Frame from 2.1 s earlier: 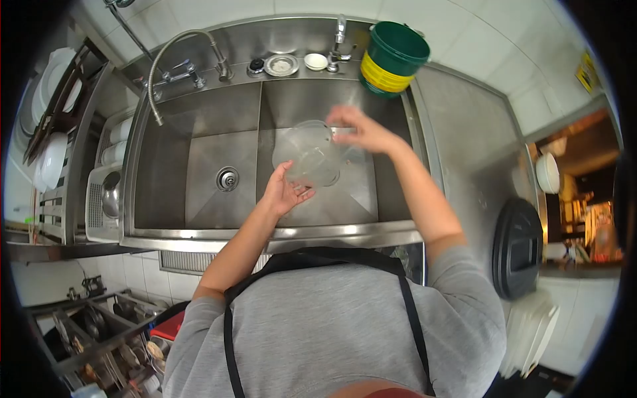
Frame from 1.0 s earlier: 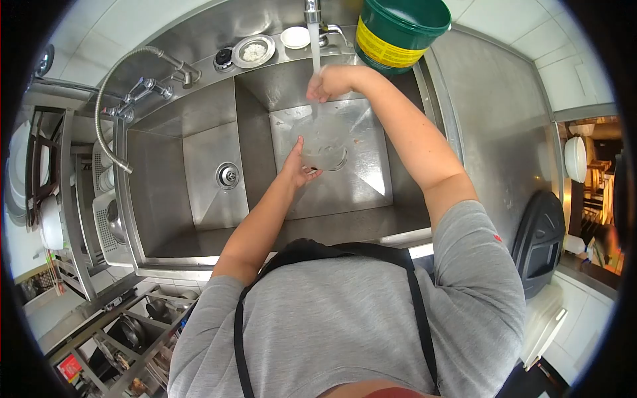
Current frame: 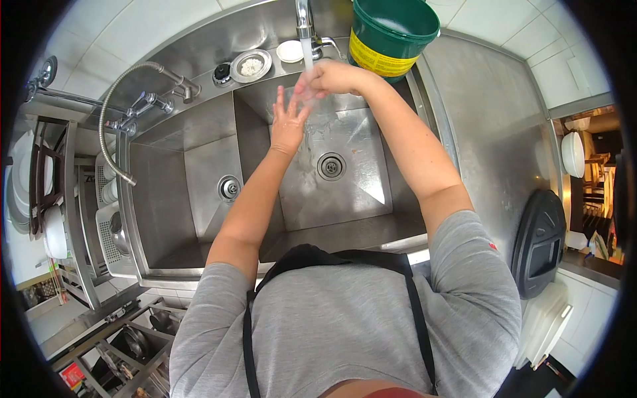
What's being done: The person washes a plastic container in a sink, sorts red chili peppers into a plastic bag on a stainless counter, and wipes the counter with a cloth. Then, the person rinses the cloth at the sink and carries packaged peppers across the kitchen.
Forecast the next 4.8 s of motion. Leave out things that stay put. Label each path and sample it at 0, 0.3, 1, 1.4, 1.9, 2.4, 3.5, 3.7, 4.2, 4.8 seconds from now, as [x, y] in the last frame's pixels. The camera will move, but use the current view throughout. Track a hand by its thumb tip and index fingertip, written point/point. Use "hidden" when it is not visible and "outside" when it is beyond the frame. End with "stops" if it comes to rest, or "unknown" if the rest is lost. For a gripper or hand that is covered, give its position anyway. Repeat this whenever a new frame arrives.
clear round plastic container: [309, 111] [318, 121] [327, 116] [324, 123] [332, 138] [364, 202] outside outside outside outside
left hand: [297, 118]/[318, 101] [294, 130]/[292, 114] [308, 126]/[305, 115] [306, 140]/[300, 120] [305, 137]/[329, 122] [348, 196]/[370, 185] outside outside outside outside
right hand: [312, 88]/[299, 91] [304, 84]/[295, 86] [320, 58]/[329, 55] [334, 29]/[330, 24] [388, 153]/[385, 148] [411, 316]/[412, 308] outside outside outside outside

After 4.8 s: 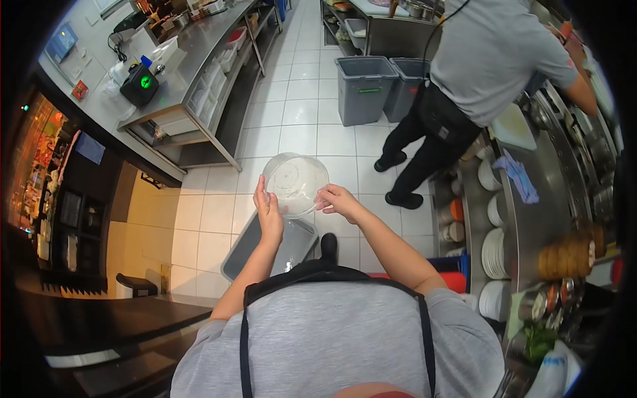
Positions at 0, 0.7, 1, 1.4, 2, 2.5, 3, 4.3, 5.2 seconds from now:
clear round plastic container: [296, 185] [231, 90] [225, 84] [235, 54] [250, 17] [261, 5] outside outside outside
left hand: [271, 192]/[262, 175] [226, 95]/[227, 76] [222, 82]/[215, 71] [227, 45]/[224, 47] [258, 7]/[260, 7] outside outside outside outside
right hand: [318, 191]/[319, 195] [377, 130]/[381, 135] [333, 60]/[336, 63] [322, 56]/[327, 59] [325, 37]/[327, 37] [317, 17]/[319, 18] [316, 10]/[320, 12] outside outside

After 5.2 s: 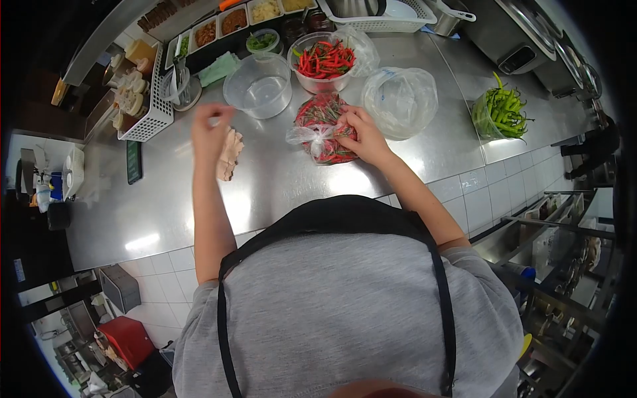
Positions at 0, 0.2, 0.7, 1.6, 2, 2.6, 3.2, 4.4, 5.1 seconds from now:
small knotted clear plastic bag: [323, 131] [322, 133] [318, 148] [327, 158] [329, 165] [322, 155] [305, 140] [249, 70] [239, 68]
bunch of red chili peppers: [325, 128] [325, 130] [320, 145] [330, 158] [337, 166] [321, 150] [300, 130] [248, 79] [245, 83]
left hand: [231, 110]/[226, 112] [308, 96]/[311, 85] [311, 148]/[309, 140] [315, 155]/[314, 149] [323, 145]/[327, 134] [280, 146]/[272, 131] [289, 160]/[279, 139] [217, 76]/[211, 66] [217, 60]/[213, 50]
right hand: [340, 139]/[342, 123] [342, 143]/[342, 128] [332, 151]/[328, 141] [337, 173]/[342, 164] [329, 153]/[332, 143] [369, 167]/[364, 147] [325, 137]/[328, 118] [264, 43]/[263, 39] [248, 45]/[248, 37]

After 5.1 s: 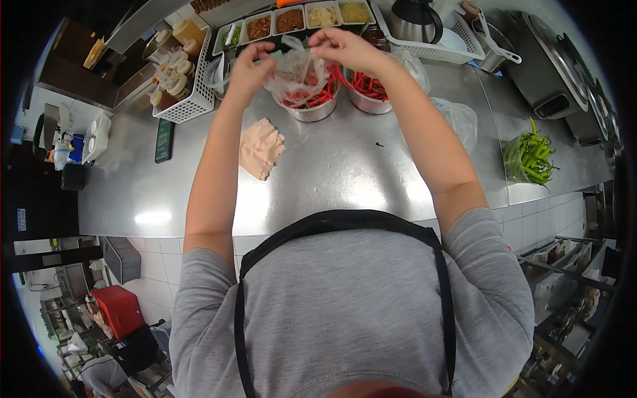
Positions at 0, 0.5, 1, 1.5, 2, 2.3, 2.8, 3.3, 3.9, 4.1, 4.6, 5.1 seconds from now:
clear round plastic container: [309, 97] [309, 97] [309, 97] [309, 97] [309, 97] [309, 97] [309, 97] [309, 88] [307, 105] [302, 115] [305, 122] [304, 122]
small knotted clear plastic bag: [297, 72] [293, 71] [300, 64] [318, 64] [316, 69] [310, 65] [354, 56] [370, 137] [361, 170] [360, 164] stops
bunch of red chili peppers: [312, 93] [312, 93] [312, 93] [312, 93] [312, 93] [312, 93] [312, 93] [313, 83] [314, 104] [307, 114] [303, 121] [302, 116]
left hand: [277, 59]/[273, 48] [284, 55]/[279, 53] [295, 41]/[286, 28] [280, 67]/[277, 62] [291, 63]/[285, 54] [300, 55]/[297, 53] [260, 91]/[262, 81] [290, 77]/[285, 62] [283, 120]/[267, 105] [281, 136]/[274, 120] [285, 152]/[265, 141] [179, 291]/[171, 292]
right hand: [313, 52]/[312, 43] [305, 53]/[305, 52] [310, 49]/[308, 33] [337, 57]/[340, 51] [319, 71]/[319, 38] [311, 64]/[310, 52] [355, 53]/[351, 41] [372, 140]/[373, 123] [373, 183]/[375, 152] [389, 157]/[398, 138] [358, 142]/[363, 123] [232, 158]/[230, 136]

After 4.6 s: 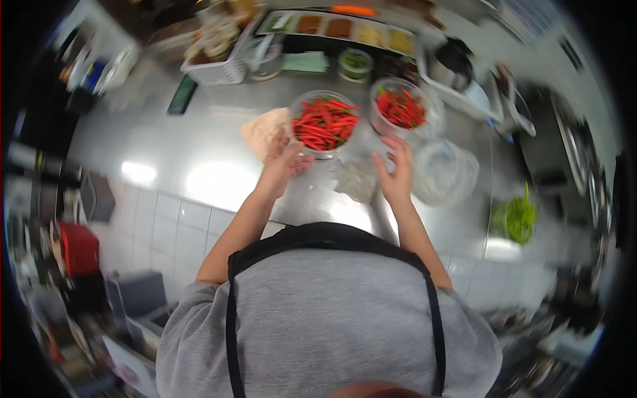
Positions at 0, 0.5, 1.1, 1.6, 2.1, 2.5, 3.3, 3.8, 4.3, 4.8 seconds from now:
peach cloth: [264, 131] [269, 127] [268, 113] stops
clear plastic bag with blue print: hidden hidden hidden hidden hidden hidden hidden [72, 169] [84, 210] [110, 236]
left hand: [299, 145]/[283, 130] [148, 246]/[139, 245] [133, 232]/[131, 227] [139, 274]/[141, 275] [76, 205]/[77, 205] [51, 118]/[50, 117] unknown
right hand: [369, 157]/[379, 142] [243, 135]/[249, 114] [154, 125]/[151, 110] [91, 152]/[87, 147] [86, 139]/[85, 133] [89, 127]/[88, 121] [71, 145]/[71, 143] [62, 174]/[71, 168] [80, 235]/[79, 238] [108, 244]/[114, 244]

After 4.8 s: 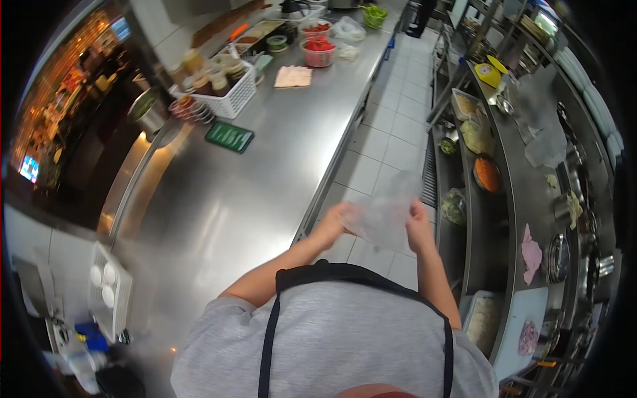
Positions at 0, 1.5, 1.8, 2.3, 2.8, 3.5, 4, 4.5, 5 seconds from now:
clear round plastic container: [318, 52] [318, 52] [318, 52] [318, 43] [333, 70] [327, 76] [325, 80] [326, 80] [333, 73]
bunch of red chili peppers: [318, 45] [318, 45] [318, 45] [318, 38] [332, 62] [328, 70] [325, 74] [325, 75] [334, 66]
clear plastic bag with blue print: [384, 212] [358, 68] [342, 65] [340, 71] [350, 79] [349, 77] [346, 72] [347, 71] hidden
left hand: [358, 211]/[361, 211] [339, 65]/[333, 59] [326, 77]/[325, 74] [335, 80]/[323, 79] [345, 81]/[322, 76] [321, 79]/[311, 76] [307, 76]/[307, 78] [310, 63]/[306, 67] [320, 60]/[319, 66]
right hand: [396, 208]/[395, 196] [366, 62]/[359, 56] [343, 50]/[337, 46] [335, 42]/[336, 37] [354, 53]/[349, 48] [344, 58]/[335, 56] [334, 53]/[327, 57] [330, 60]/[328, 60] [326, 29]/[332, 28]

